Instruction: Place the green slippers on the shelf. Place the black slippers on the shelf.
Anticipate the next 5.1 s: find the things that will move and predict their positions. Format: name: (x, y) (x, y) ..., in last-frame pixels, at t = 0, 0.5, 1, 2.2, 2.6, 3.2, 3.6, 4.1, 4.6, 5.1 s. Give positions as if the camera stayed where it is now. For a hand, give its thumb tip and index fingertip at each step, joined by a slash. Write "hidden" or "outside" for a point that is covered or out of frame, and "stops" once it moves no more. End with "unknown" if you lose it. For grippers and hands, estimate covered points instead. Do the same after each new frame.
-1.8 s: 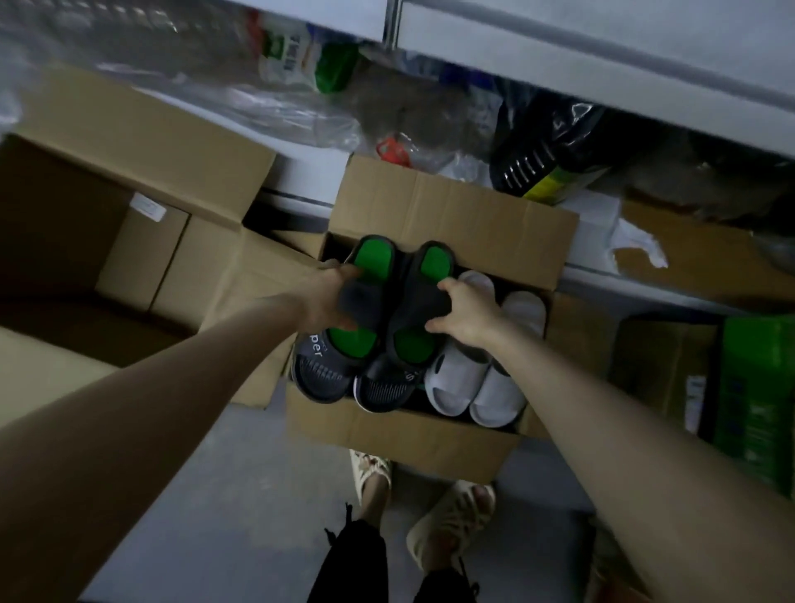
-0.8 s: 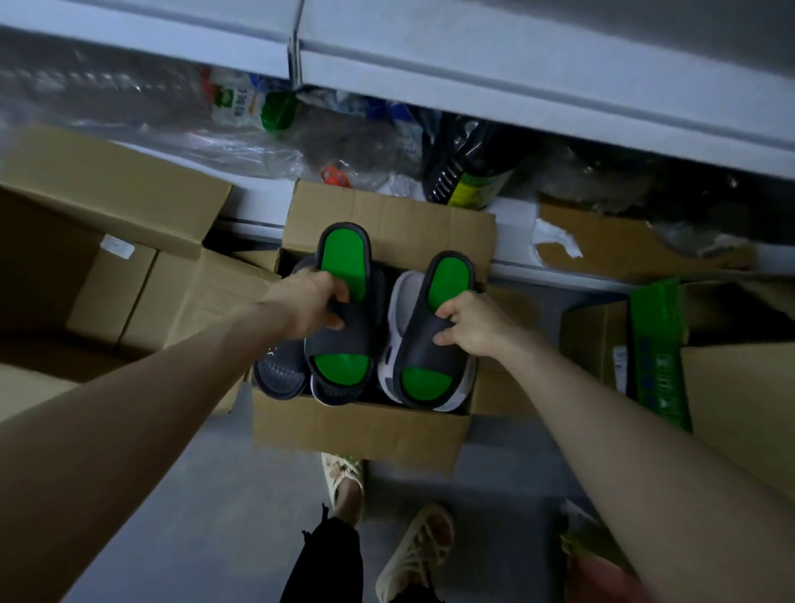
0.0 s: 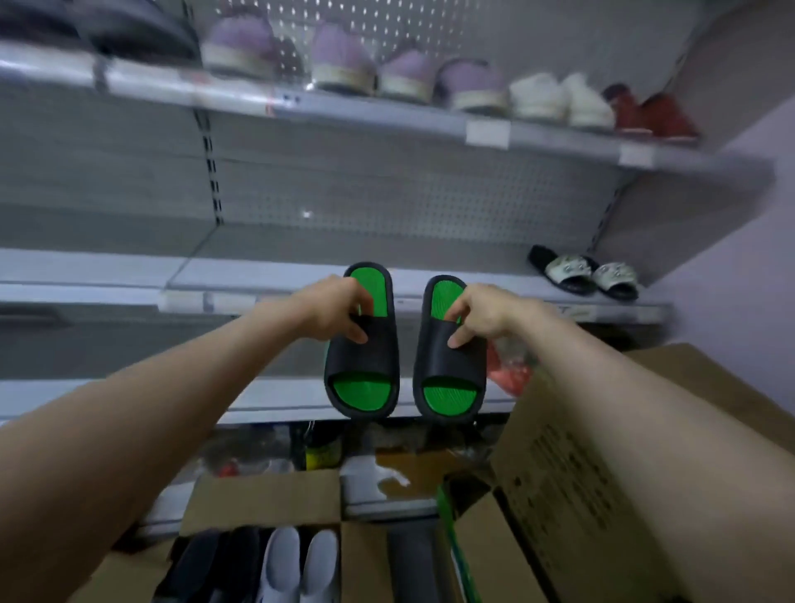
black slipper with green insole: (364, 341) (413, 255) (454, 255) (486, 267) (489, 262) (481, 266) stops
black slipper with green insole: (450, 349) (494, 272) (518, 266) (525, 275) (527, 272) (525, 264) stops
left hand: (364, 339)/(368, 317) (419, 246)/(423, 229) (460, 248)/(460, 238) (490, 255)/(484, 249) (495, 252)/(488, 244) (461, 225)/(453, 212) (383, 227)/(381, 209) (289, 287)/(287, 260) (222, 455)/(223, 431) (194, 564)/(200, 548)
right hand: (446, 347)/(439, 321) (495, 254)/(488, 240) (518, 250)/(511, 242) (526, 260)/(516, 257) (526, 253)/(518, 247) (489, 222)/(485, 215) (422, 227)/(420, 219) (345, 287)/(343, 277) (281, 439)/(281, 430) (261, 541)/(268, 535)

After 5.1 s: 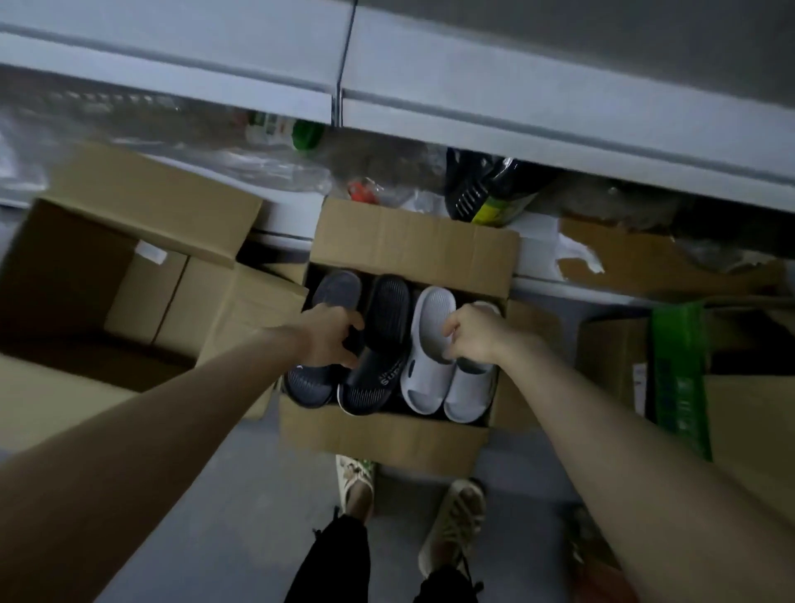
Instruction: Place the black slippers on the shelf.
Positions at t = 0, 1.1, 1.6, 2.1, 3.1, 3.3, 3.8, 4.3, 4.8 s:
black slipper with Super lettering: (323, 338) (325, 342) (554, 367) hidden hidden hidden hidden hidden hidden
black slipper with Super lettering: (376, 346) (391, 355) (710, 381) hidden hidden hidden outside outside outside
left hand: (356, 365)/(357, 335) (326, 369)/(333, 344) (585, 429)/(595, 354) unknown
right hand: (448, 355)/(451, 340) (388, 373)/(385, 371) (740, 434)/(712, 385) unknown

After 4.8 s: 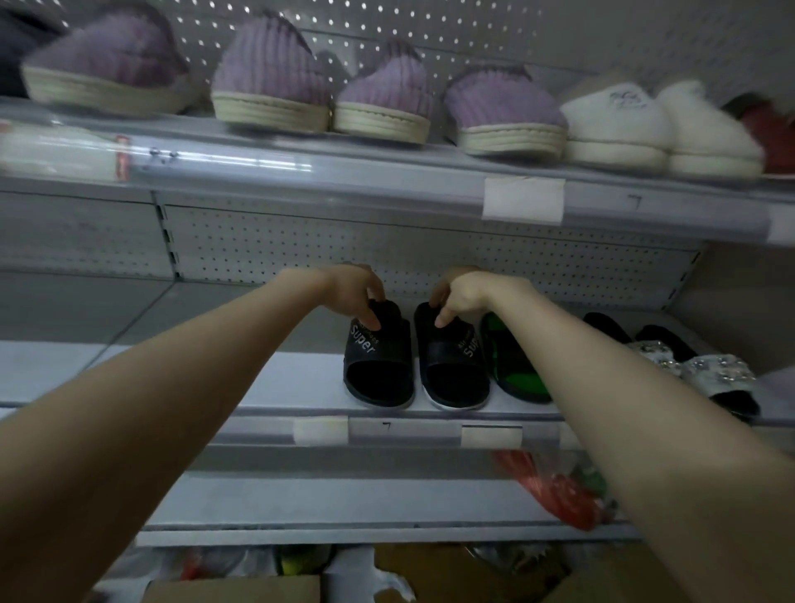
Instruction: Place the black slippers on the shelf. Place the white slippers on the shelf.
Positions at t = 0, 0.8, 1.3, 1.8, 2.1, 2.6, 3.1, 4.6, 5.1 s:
white slipper: outside outside outside outside outside outside outside outside (103, 368)
white slipper: outside outside outside outside outside outside outside (210, 481) (273, 368)
left hand: (381, 325)/(382, 298) (47, 439)/(124, 331) outside outside outside outside outside (51, 457)/outside (182, 353)/(186, 351)
right hand: (429, 329)/(433, 306) (237, 412)/(254, 355) outside/(135, 602) outside outside outside outside (188, 479)/(211, 461) (264, 362)/(267, 348)

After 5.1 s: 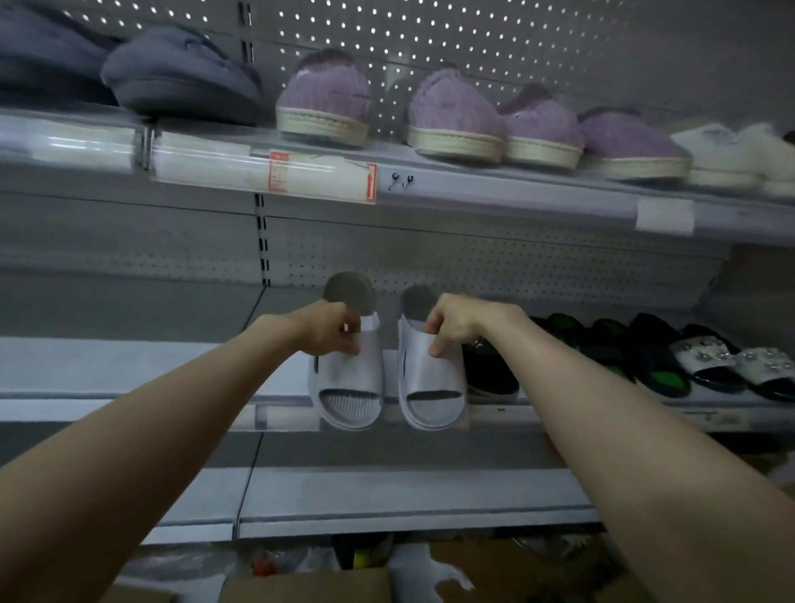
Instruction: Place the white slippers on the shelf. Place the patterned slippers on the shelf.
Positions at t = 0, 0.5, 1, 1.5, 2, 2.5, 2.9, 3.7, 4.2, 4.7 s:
white slipper: (430, 358) (411, 344) (416, 354) (419, 341) stops
left hand: (360, 345)/(356, 344) (358, 326)/(356, 312) (360, 332)/(359, 322) (365, 318)/(364, 293) (291, 359)/(303, 300) (166, 592)/(191, 474) outside outside outside outside
right hand: (430, 352)/(423, 340) (402, 336)/(410, 320) (411, 339)/(409, 324) (414, 319)/(411, 304) (377, 355)/(375, 321) (274, 526)/(275, 472) outside outside outside outside

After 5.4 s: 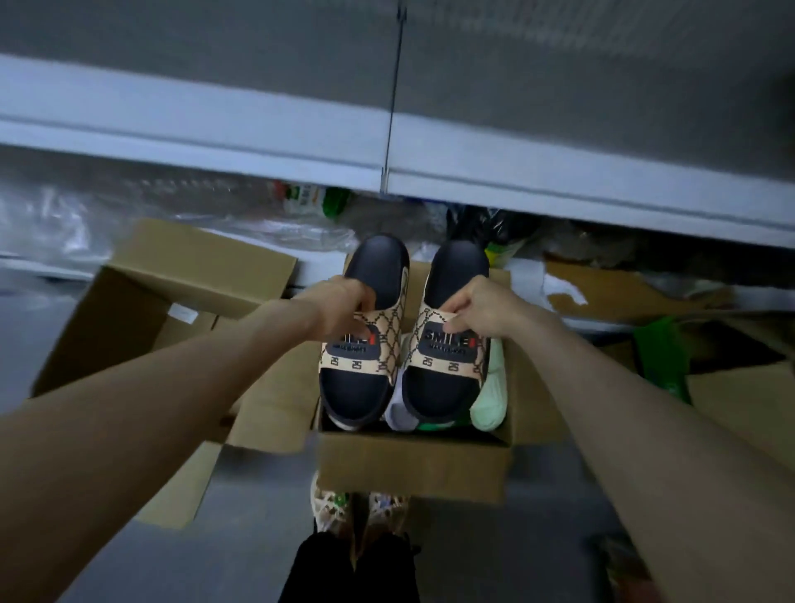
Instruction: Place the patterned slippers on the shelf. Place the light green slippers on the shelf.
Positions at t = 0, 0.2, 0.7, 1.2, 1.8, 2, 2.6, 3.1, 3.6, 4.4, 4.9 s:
dark slipper with beige patterned strap: (365, 331) (383, 285) hidden hidden outside outside outside outside stops
dark slipper with beige patterned strap: (447, 332) (519, 292) hidden outside outside outside outside outside stops
left hand: (371, 333)/(365, 318) (397, 274)/(393, 252) unknown
right hand: (441, 331)/(433, 317) (530, 276)/(505, 258) unknown

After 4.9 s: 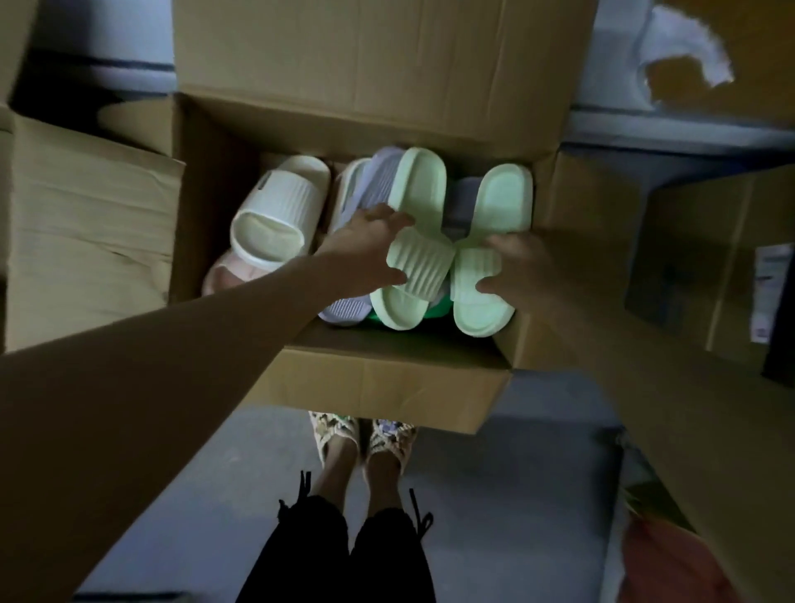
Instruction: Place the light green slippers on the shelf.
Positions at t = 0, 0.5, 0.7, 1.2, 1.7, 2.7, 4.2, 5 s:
light green slipper: (412, 239) (413, 239) (396, 250) outside hidden hidden hidden hidden
light green slipper: (492, 250) (490, 261) (494, 262) outside hidden hidden hidden hidden
left hand: (406, 276)/(410, 215) (416, 273)/(430, 232) (409, 283)/(407, 248) unknown
right hand: (474, 281)/(484, 238) (468, 278)/(472, 251) (472, 284)/(472, 257) outside/(787, 89) unknown

